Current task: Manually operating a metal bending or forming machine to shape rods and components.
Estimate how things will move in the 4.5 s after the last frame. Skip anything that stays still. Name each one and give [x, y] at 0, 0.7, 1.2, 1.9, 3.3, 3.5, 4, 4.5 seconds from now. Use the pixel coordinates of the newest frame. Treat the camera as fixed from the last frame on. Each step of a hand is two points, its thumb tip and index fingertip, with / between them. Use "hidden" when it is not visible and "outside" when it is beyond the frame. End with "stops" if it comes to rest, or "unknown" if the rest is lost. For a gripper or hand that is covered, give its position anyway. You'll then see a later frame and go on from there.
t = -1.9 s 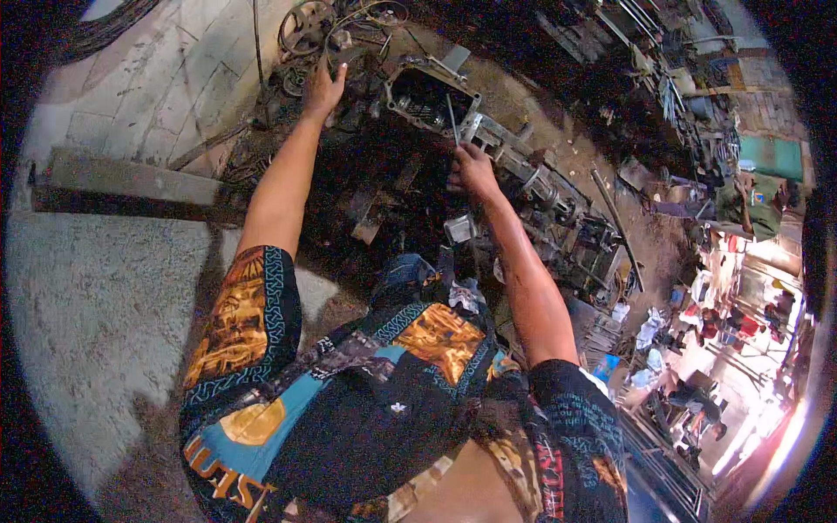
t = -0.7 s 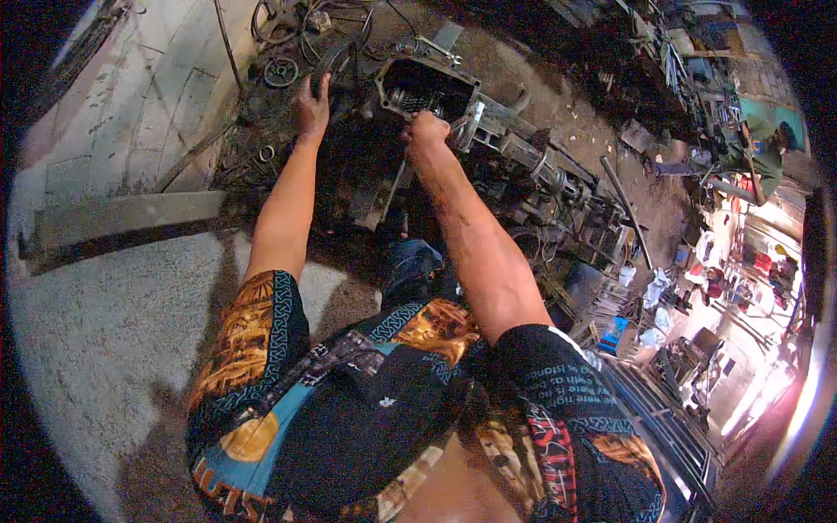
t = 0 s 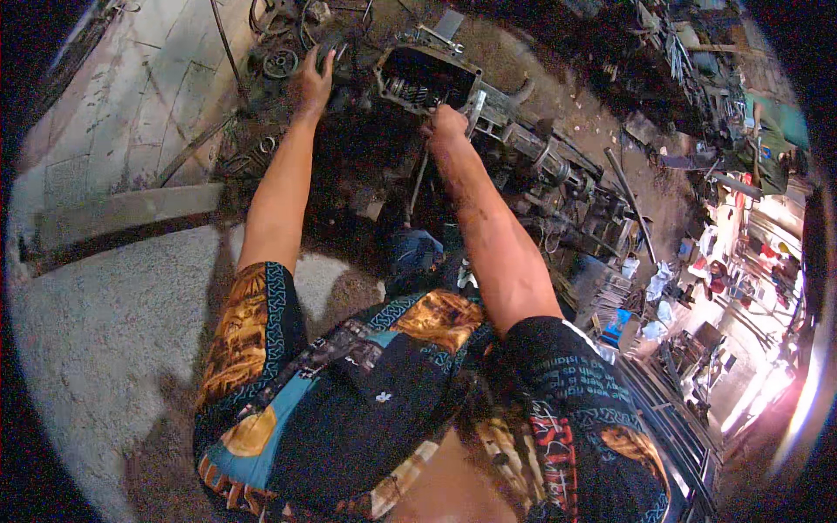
long screwdriver: [437, 111] [483, 104] [475, 102] [469, 103] [462, 112] [495, 138] [559, 278] [561, 243]
spoked pulley wheel: [327, 65] [327, 58] [328, 60] [318, 77] [320, 63] [323, 53] [301, 66] [301, 66]
left hand: [334, 53]/[316, 45] [341, 41]/[321, 37] [334, 45]/[311, 40] [306, 88]/[287, 87] [330, 38]/[316, 31] [340, 36]/[327, 20] [425, 147]/[415, 119] [521, 232]/[525, 211]
right hand: [434, 107]/[434, 111] [501, 107]/[505, 102] [490, 104]/[490, 94] [488, 110]/[492, 104] [478, 128]/[483, 119] [509, 171]/[513, 162] [554, 301]/[551, 299] [557, 262]/[559, 259]

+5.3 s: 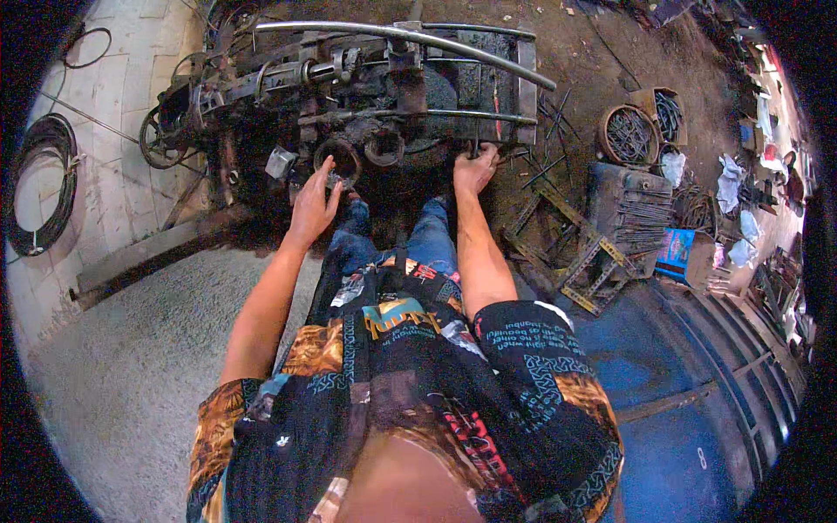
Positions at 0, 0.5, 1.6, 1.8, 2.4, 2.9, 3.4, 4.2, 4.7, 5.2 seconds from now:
long steel pipe: [412, 37] [412, 37] [415, 17] [419, 26] [419, 29] [419, 28] [424, 30] [423, 34] [421, 32] [421, 28]
left hand: [338, 185]/[329, 158] [336, 193]/[332, 180] [277, 225]/[278, 201] [264, 199]/[273, 187] [292, 179]/[257, 189] [295, 176]/[260, 184] [296, 175]/[260, 181] [299, 174]/[261, 176] unknown
right hand: [472, 150]/[482, 147] [426, 139]/[437, 138] [377, 9]/[421, 0] [387, 12]/[424, 9] [382, 13]/[415, 4] [383, 11]/[416, 3] [388, 16]/[415, 0] [390, 29]/[401, 11] stops

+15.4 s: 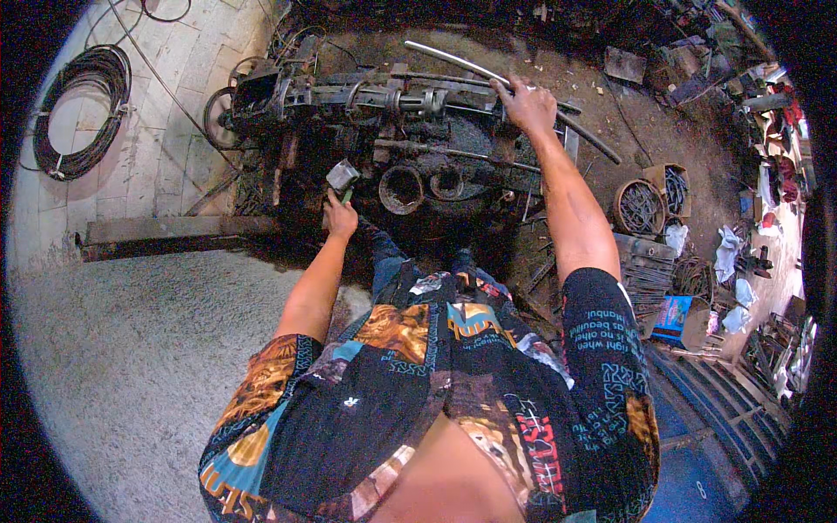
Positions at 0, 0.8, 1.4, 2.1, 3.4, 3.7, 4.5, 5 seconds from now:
long steel pipe: [519, 90] [519, 91] [523, 92] [523, 91] [538, 96] [552, 105] [528, 97] [523, 95]
left hand: [346, 202]/[326, 188] [347, 203]/[326, 192] [346, 203]/[327, 193] [347, 205]/[327, 196] [356, 223]/[340, 218] [373, 223]/[346, 217] [376, 224]/[376, 232] [360, 240]/[359, 244]
right hand: [495, 86]/[514, 78] [496, 86]/[515, 78] [499, 87]/[518, 78] [499, 88]/[518, 79] [532, 113]/[560, 102] [539, 117]/[565, 96] [524, 111]/[555, 86] [554, 118]/[560, 111]

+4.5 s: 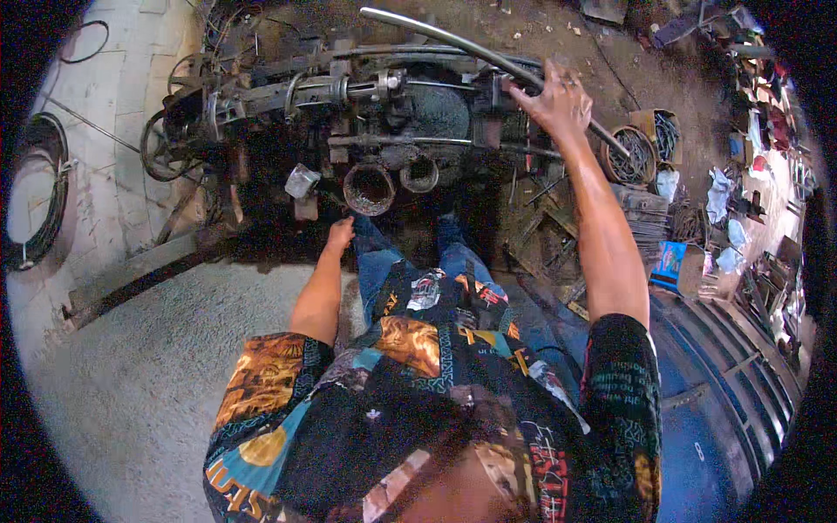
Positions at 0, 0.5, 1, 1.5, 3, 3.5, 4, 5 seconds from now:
long steel pipe: [513, 69] [506, 66] [505, 62] [495, 53] [487, 87] [477, 99] [495, 75] [491, 77]
left hand: [352, 216]/[353, 224] [338, 238]/[338, 241] [344, 263]/[349, 269] [313, 196]/[313, 197] [395, 76]/[387, 69] [438, 165]/[422, 175] [308, 213]/[328, 207] [326, 225]/[342, 222]
right hand: [509, 88]/[545, 54] [547, 94]/[551, 82] [573, 101]/[578, 100] [585, 105]/[593, 107] [608, 107]/[600, 106] outside/[556, 12] [392, 57]/[411, 55] [436, 68]/[450, 57]

